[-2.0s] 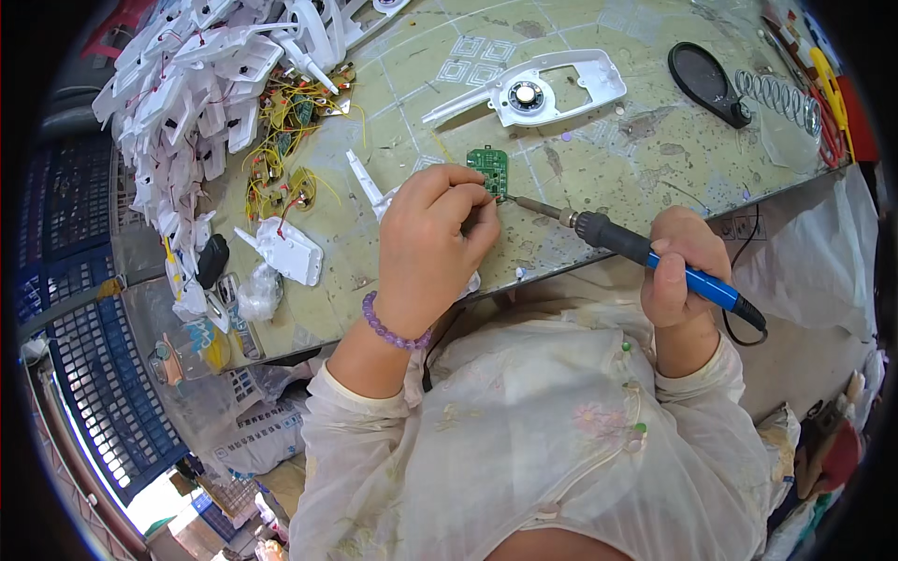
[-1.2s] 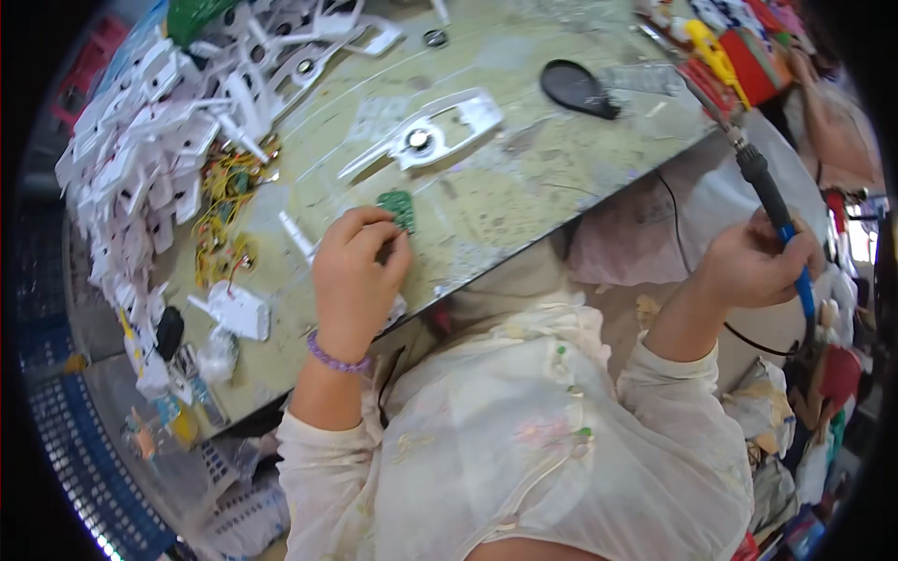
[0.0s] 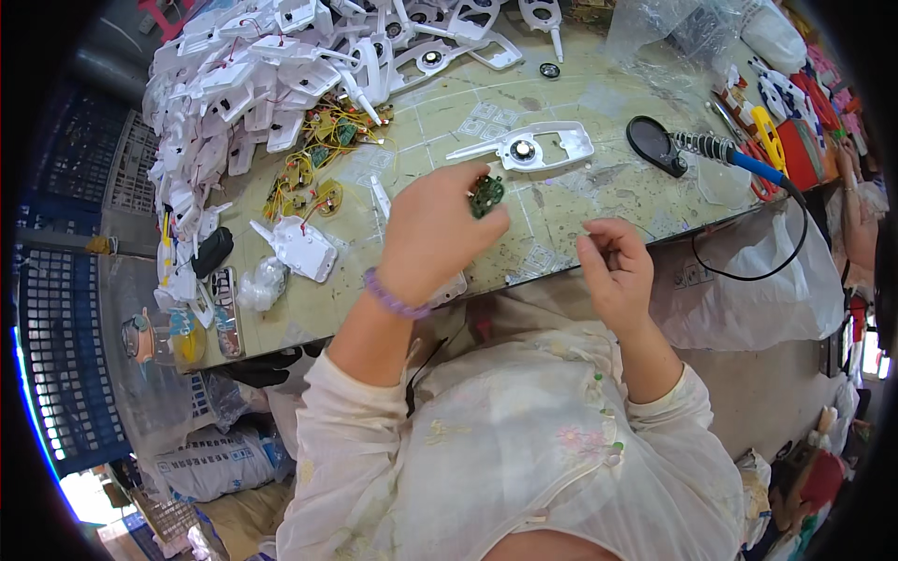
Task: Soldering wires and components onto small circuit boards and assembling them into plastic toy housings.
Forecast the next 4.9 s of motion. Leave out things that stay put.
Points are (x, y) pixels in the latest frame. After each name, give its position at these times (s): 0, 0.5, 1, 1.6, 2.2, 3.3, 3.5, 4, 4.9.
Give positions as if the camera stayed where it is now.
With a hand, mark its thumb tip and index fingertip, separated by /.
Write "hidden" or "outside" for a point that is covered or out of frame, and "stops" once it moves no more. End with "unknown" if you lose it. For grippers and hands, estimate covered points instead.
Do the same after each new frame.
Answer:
blue and black soldering iron: (732, 156) (732, 156) (732, 156) (732, 156) (732, 156) (732, 156) (732, 156) (732, 156) (808, 231)
green circuit board with yellow wires: (485, 195) (433, 242) (419, 258) (426, 282) hidden hidden (471, 279) (471, 277) (479, 277)
white front housing with speaker: (535, 147) (535, 147) (535, 147) (531, 144) (499, 212) stops
left hand: (495, 204)/(481, 178) (429, 268)/(435, 212) (441, 275)/(435, 217) (442, 263)/(439, 252) (453, 257)/(452, 244) (488, 258)/(492, 247) (479, 246)/(478, 236) (470, 234)/(467, 231) (482, 227)/(478, 226)
right hand: (577, 247)/(584, 227) (464, 229)/(461, 169) (428, 246)/(426, 234) (515, 196)/(512, 179) (516, 254)/(526, 244) (509, 204)/(511, 189) (539, 238)/(543, 218) (567, 238)/(577, 225) (840, 269)/(843, 267)

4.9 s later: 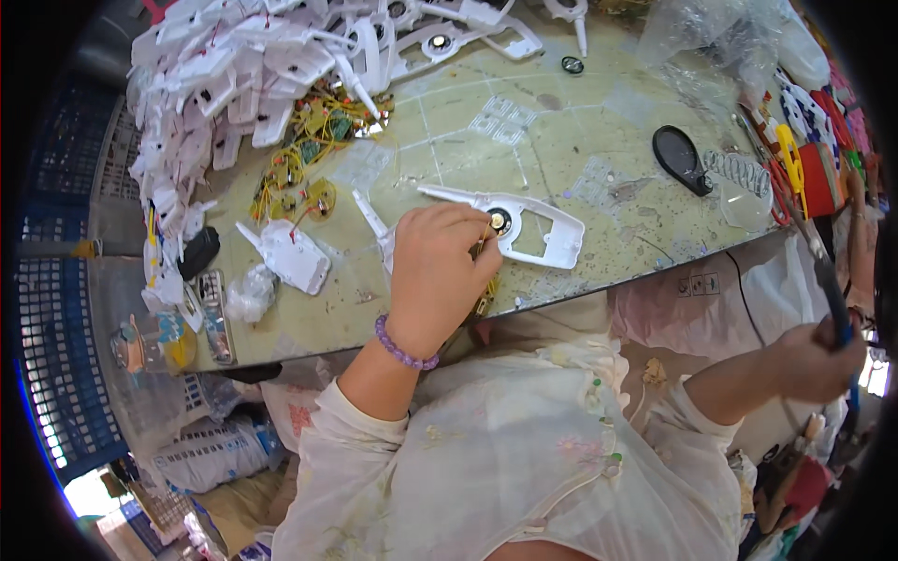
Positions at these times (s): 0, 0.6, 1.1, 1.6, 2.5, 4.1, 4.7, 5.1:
blue and black soldering iron: (828, 280) (610, 297) (597, 290) (587, 282) (618, 280) (613, 280) (606, 278) (604, 278)
left hand: (490, 240)/(486, 239) (490, 243)/(484, 239) (487, 243)/(485, 243) (491, 246)/(489, 246) (500, 261)/(490, 240) (488, 262)/(485, 264) stops
right hand: (850, 317)/(852, 315) (632, 333)/(640, 306) (609, 323)/(623, 300) (601, 305)/(614, 289) (639, 311)/(649, 296) (627, 314)/(637, 293) (620, 314)/(633, 293) (617, 310)/(629, 292)

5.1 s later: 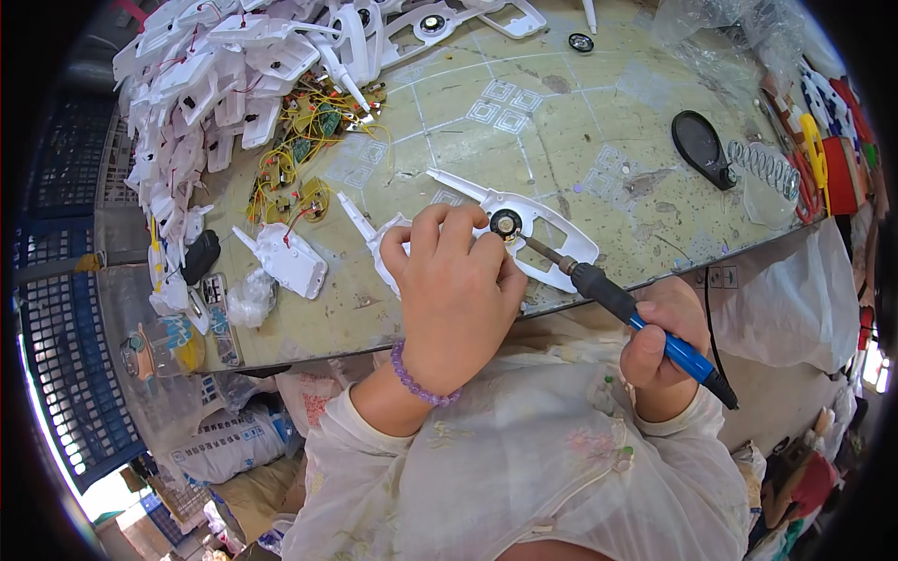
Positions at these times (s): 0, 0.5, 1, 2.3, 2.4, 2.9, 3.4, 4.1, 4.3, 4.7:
blue and black soldering iron: (619, 303) (616, 300) (616, 300) (822, 305) (853, 326) (793, 187) (796, 197) stops
green circuit board with yellow wires: hidden hidden hidden hidden hidden (468, 321) (468, 321) (436, 325) (381, 273) (379, 239)
white front housing with speaker: (519, 230) (519, 230) (519, 230) (519, 230) (519, 230) (519, 230) (522, 231) (512, 249) (472, 251) (422, 210)
white back housing with red wire: (386, 245) (386, 245) (386, 245) (386, 245) (386, 245) (386, 245) (386, 245) (386, 245) (434, 256) (419, 225)
left hand: (497, 263)/(494, 265) (496, 261)/(493, 264) (494, 261)/(493, 261) (494, 259)/(485, 250) (498, 266)/(488, 243) (395, 279)/(380, 253) (482, 307)/(457, 308) (441, 305)/(435, 295) (385, 239)/(387, 227) (379, 211)/(368, 203)
right hand: (632, 326)/(646, 307) (629, 332)/(645, 310) (633, 331)/(646, 309) (833, 343)/(824, 326) (863, 341)/(863, 334) (782, 197)/(789, 199) (557, 212)/(566, 202) (552, 219)/(536, 209) (519, 241)/(500, 210) (477, 252)/(448, 223)

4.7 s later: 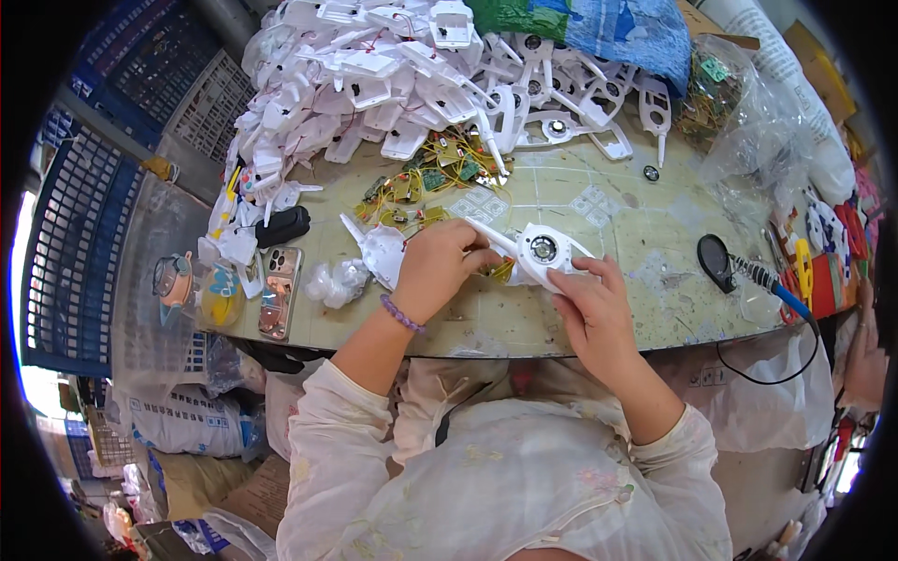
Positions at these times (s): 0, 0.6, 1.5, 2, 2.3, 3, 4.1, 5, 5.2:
white back housing with red wire: hidden hidden hidden hidden (290, 81) (217, 60) (538, 321) stops
green circuit board with yellow wires: hidden hidden hidden hidden hidden hidden (398, 189) (563, 251) (592, 245)
left hand: (488, 251)/(480, 242) (521, 282)/(536, 219) (415, 398)/(424, 388) (297, 106)/(300, 85) (312, 111)/(307, 90) (206, 83)/(209, 84) (375, 192)/(376, 180) (545, 240)/(543, 212) (549, 268)/(542, 226)
right hand: (561, 299)/(554, 271) (583, 283)/(576, 261) (669, 304)/(668, 290) (622, 306)/(621, 295) (617, 308)/(618, 298) (618, 314)/(618, 303) (611, 312)/(612, 298) (567, 265)/(567, 235) (599, 250)/(601, 220)

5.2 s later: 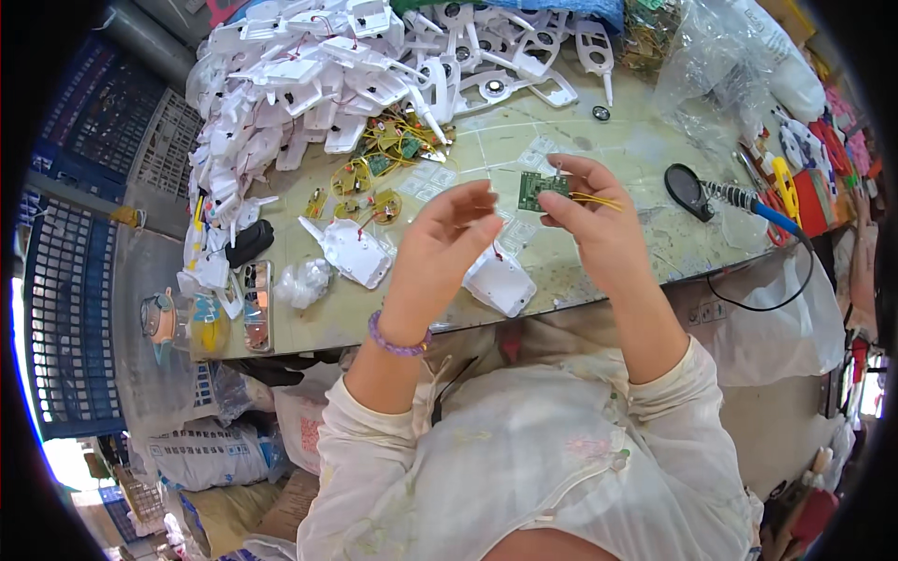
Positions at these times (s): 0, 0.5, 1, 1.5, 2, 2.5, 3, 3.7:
blue and black soldering iron: (754, 205) (754, 205) (754, 205) (754, 205) (754, 205) (754, 205) (821, 285) (659, 249)
green circuit board with yellow wires: (542, 191) (552, 194) (542, 216) (542, 211) (534, 221) stops
left hand: (496, 222)/(486, 182) (497, 228)/(498, 224) (501, 230)/(492, 229) (515, 240)/(513, 237) (515, 248)/(511, 246) (515, 243)/(509, 244) (518, 253)/(513, 248) (510, 259)/(516, 250)
right hand: (548, 194)/(547, 164) (558, 185)/(554, 174) (550, 208)/(557, 186) (542, 250)/(540, 236) (545, 233)/(542, 204) (751, 227)/(765, 233) (856, 325)/(833, 318) (699, 286)/(696, 268)

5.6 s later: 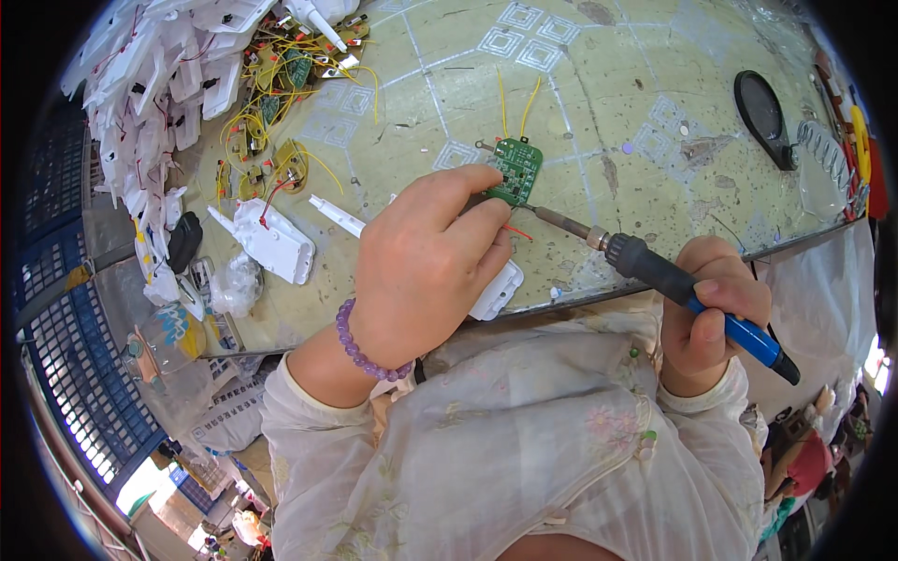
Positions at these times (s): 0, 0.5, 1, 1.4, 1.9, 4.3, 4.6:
blue and black soldering iron: (665, 276) (665, 278) (670, 278) (706, 257) (709, 269) (774, 251) hidden
right hand: (703, 335)/(703, 287) (696, 332)/(700, 286) (688, 330)/(699, 289) (739, 297)/(738, 264) (737, 285)/(735, 256) (777, 311)/(786, 276) unknown

